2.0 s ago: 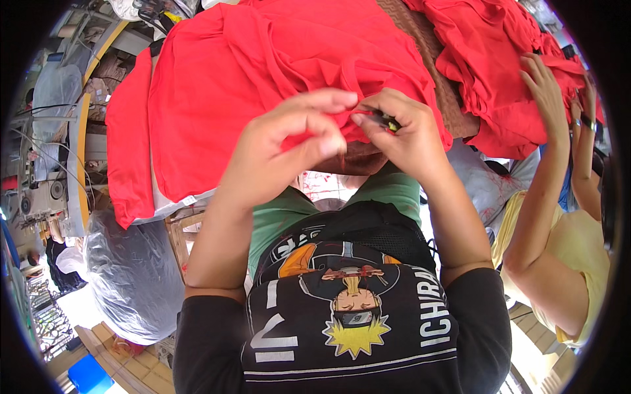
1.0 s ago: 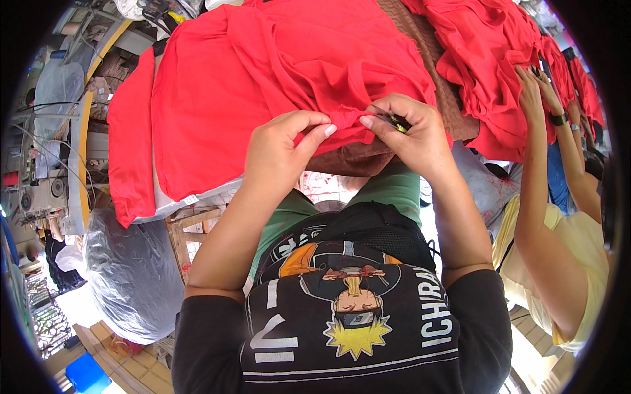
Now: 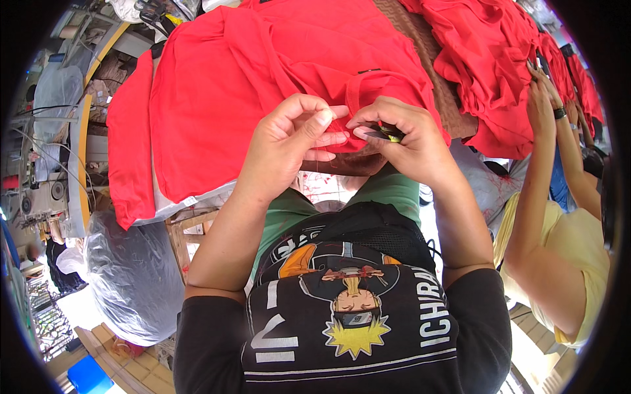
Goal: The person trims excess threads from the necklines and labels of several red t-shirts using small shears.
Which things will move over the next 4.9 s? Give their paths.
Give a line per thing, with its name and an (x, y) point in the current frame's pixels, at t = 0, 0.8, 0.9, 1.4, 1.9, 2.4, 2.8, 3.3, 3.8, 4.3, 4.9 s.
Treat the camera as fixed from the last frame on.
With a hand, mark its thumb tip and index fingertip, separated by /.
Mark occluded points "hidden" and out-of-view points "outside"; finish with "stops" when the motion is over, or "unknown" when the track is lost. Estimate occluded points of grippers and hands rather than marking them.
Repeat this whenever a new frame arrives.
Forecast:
red long-sleeved t-shirt: (315, 79) (313, 80) (314, 80) (313, 82) (314, 82) (314, 82) (307, 84) (307, 84) (307, 84) (307, 84) (297, 67)
small yellow-and-black thread snips: (384, 132) (375, 130) (373, 132) (382, 137) (380, 136) (377, 137) (382, 130) (435, 188) (467, 111) (479, 66) (365, 97)
left hand: (322, 109)/(330, 110) (343, 134)/(346, 122) (341, 140)/(344, 133) (340, 130)/(345, 133) (342, 130)/(346, 133) (343, 130)/(347, 133) (342, 152)/(341, 155) (291, 135)/(296, 145) (330, 140)/(327, 128) (371, 186)/(363, 174) (317, 102)/(310, 76)
right hand: (364, 140)/(356, 121) (358, 137)/(354, 120) (359, 140)/(353, 121) (372, 152)/(372, 133) (371, 148)/(368, 132) (367, 149)/(372, 134) (373, 144)/(376, 125) (413, 238)/(397, 203) (488, 303)/(467, 291) (465, 73)/(448, 54) (354, 103)/(343, 75)

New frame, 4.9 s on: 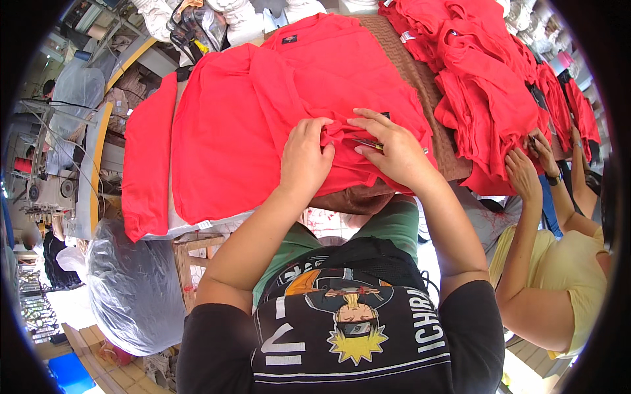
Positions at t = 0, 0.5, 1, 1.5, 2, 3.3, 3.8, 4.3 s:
red long-sleeved t-shirt: (315, 113) (323, 124) (323, 123) (323, 121) (326, 123) stops
small yellow-and-black thread snips: (373, 145) (383, 133) (398, 132) (427, 120) (433, 121) (396, 143) (391, 156) (384, 165)
left hand: (330, 146)/(326, 122) (340, 140)/(314, 99) (312, 113)/(307, 87) (317, 141)/(322, 143) (321, 140)/(331, 138) (339, 146)/(337, 141) (341, 150)/(343, 148) (346, 154)/(347, 153)
right hand: (363, 149)/(355, 124) (360, 136)/(367, 126) (371, 131)/(379, 121) (397, 112)/(405, 117) (402, 108)/(407, 103) (374, 140)/(381, 138) (376, 162)/(383, 144) (376, 174)/(378, 160)

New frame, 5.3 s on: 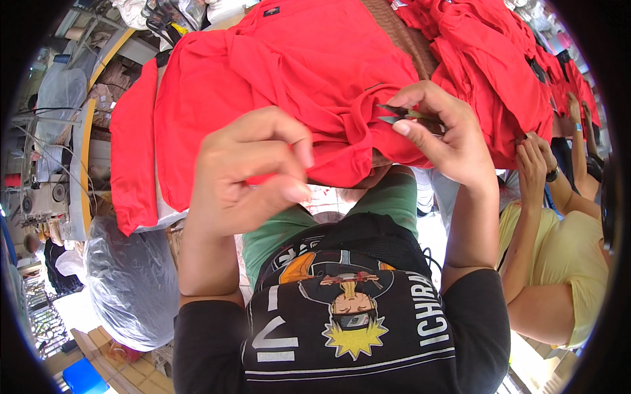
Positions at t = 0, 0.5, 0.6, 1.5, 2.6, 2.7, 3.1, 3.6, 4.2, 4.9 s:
red long-sleeved t-shirt: (311, 97) (312, 99) (310, 97) (300, 92) (304, 100) (310, 110) (308, 108) (314, 84) (313, 94) (306, 96)
small yellow-and-black thread snips: (406, 116) (384, 138) (396, 130) (404, 138) (443, 135) (440, 134) (357, 134) (483, 86) (418, 131) (417, 115)
left hand: (316, 170)/(295, 181) (340, 156)/(335, 142) (328, 150)/(333, 132) (352, 147)/(368, 157) (358, 179)/(354, 153) (378, 207)/(377, 185) (296, 77)/(289, 62) (279, 126)/(268, 120) (303, 131)/(303, 127) (309, 151)/(309, 142)
right hand: (396, 128)/(399, 107) (377, 143)/(367, 125) (382, 135)/(374, 114) (366, 130)/(372, 116) (438, 116)/(439, 107) (434, 106)/(433, 97) (343, 139)/(345, 122) (460, 69)/(461, 55) (397, 126)/(396, 115) (403, 111)/(403, 103)

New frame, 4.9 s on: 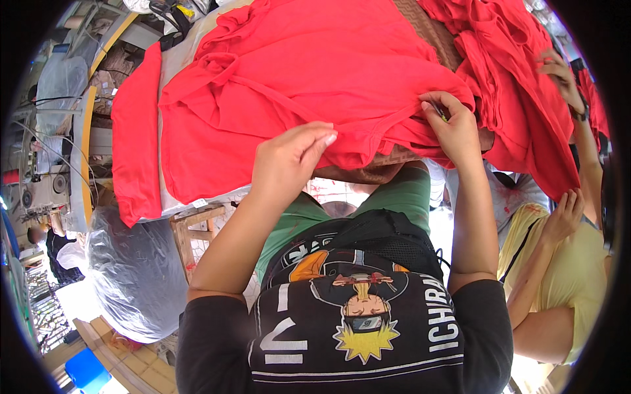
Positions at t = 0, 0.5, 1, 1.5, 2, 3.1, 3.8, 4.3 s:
red long-sleeved t-shirt: (325, 84) (326, 84) (330, 84) (327, 87) hidden (325, 89) (324, 88) (338, 91)
small yellow-and-black thread snips: (441, 112) (519, 127) (394, 128) (373, 148) (368, 153) (368, 145) (357, 150) (428, 116)
left hand: (329, 143)/(329, 134) (316, 151)/(313, 141) (330, 144)/(329, 134) (331, 163)/(333, 156) unknown
right hand: (427, 106)/(426, 98) (494, 103)/(488, 87) (382, 136)/(383, 105) (366, 154)/(363, 140) (367, 160)/(362, 145) (366, 151)/(362, 138) (371, 158)/(360, 142) (418, 125)/(418, 99)

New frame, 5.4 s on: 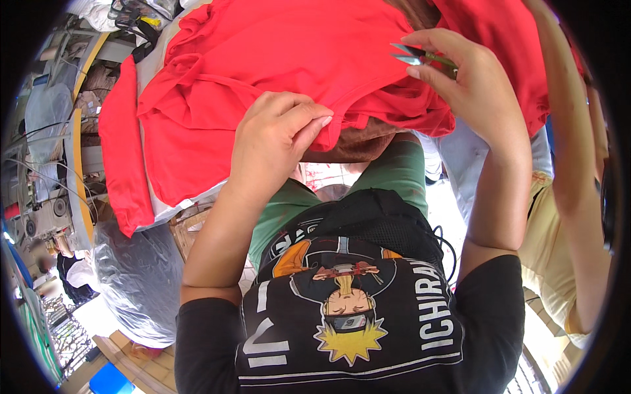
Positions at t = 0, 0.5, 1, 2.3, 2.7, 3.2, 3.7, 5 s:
red long-sleeved t-shirt: (296, 64) (291, 64) (288, 63) (295, 68) (299, 64) (287, 63) (255, 58) (231, 81)
small yellow-and-black thread snips: (424, 59) (367, 113) (351, 118) (381, 119) (382, 98) (370, 123) (384, 122) (373, 62)
left hand: (321, 123)/(322, 112) (318, 118)/(314, 113) (321, 118)/(315, 112) (337, 136)/(343, 116) (336, 122)/(333, 113) (325, 118)/(328, 111) (325, 118)/(327, 114) (292, 114)/(308, 103)
right hand: (416, 71)/(407, 40) (370, 121)/(365, 106) (357, 126)/(349, 112) (360, 128)/(362, 122) (363, 110)/(369, 95) (369, 136)/(364, 115) (375, 130)/(378, 108) (335, 71)/(333, 68)

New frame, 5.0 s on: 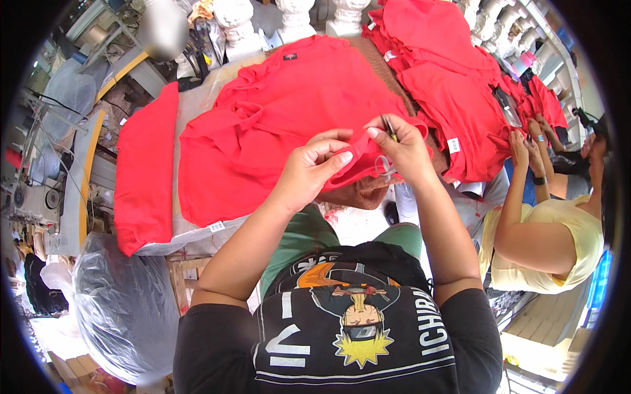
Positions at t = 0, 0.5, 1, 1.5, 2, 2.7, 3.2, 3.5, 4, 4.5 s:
red long-sleeved t-shirt: (306, 126) (327, 124) (342, 120) (338, 123) (338, 123) (327, 128) (325, 128) (324, 131) (311, 139) (312, 144)
small yellow-and-black thread snips: (390, 130) (397, 159) (398, 157) (394, 154) (384, 157) (396, 161) (405, 158) (403, 163) (413, 171) (421, 178)
left hand: (346, 155)/(352, 151) (359, 160)/(362, 152) (370, 157)/(371, 146) (358, 143)/(359, 145) (361, 176)/(353, 178) (361, 180)/(365, 169) (375, 170)/(374, 140) (371, 168)/(375, 148) (196, 93)/(185, 86) (254, 158)/(240, 146)
right hand: (368, 134)/(365, 132) (370, 157)/(370, 145) (379, 158)/(381, 148) (386, 161)/(389, 144) (382, 161)/(383, 148) (379, 168)/(379, 149) (384, 160)/(392, 147) (384, 163)/(388, 150) (512, 320)/(498, 326) (414, 184)/(423, 180)

